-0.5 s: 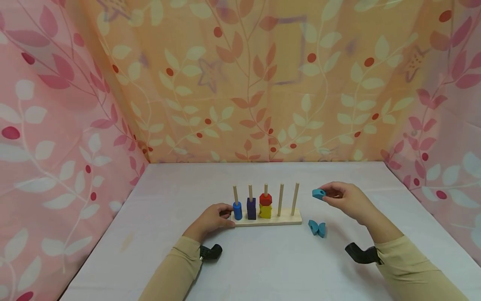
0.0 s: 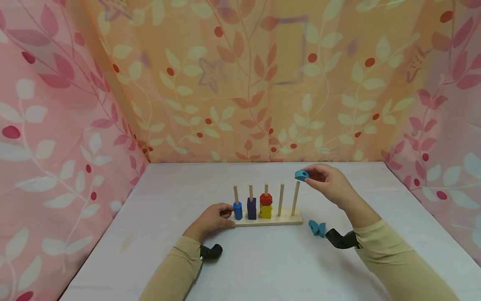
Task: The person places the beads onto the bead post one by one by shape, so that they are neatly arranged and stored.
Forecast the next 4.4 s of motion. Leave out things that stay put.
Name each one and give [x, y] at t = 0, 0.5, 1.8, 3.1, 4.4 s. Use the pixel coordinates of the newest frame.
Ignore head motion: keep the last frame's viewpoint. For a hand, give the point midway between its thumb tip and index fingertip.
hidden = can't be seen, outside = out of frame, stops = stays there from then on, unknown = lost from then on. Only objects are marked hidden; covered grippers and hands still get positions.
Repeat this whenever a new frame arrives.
teal semicircular wooden bead: [301, 175] [285, 177] [280, 199] [279, 214] [279, 214]
right hand: [302, 177] [286, 180] [283, 201] [283, 215] [318, 225]

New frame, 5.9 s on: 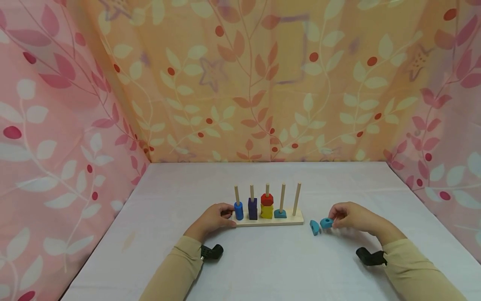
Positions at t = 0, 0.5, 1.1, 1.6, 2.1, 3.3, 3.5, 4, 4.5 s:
teal semicircular wooden bead: [326, 222] [318, 186] [292, 175] [283, 183] [283, 190] [280, 210] stops
right hand: [331, 225] [322, 189] [297, 177] [286, 185] [286, 192] [284, 213] [284, 212] [301, 218] [310, 231]

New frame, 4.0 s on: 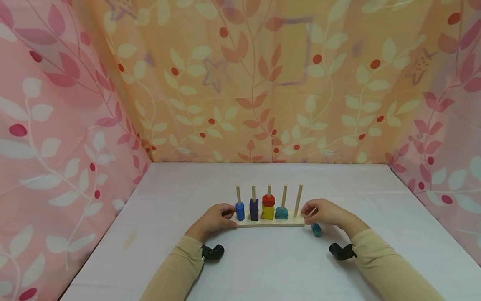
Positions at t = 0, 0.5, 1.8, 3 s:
teal semicircular wooden bead: [316, 229] [315, 228] [318, 222] [287, 178]
right hand: [302, 220] [312, 233] [317, 226] [287, 182]

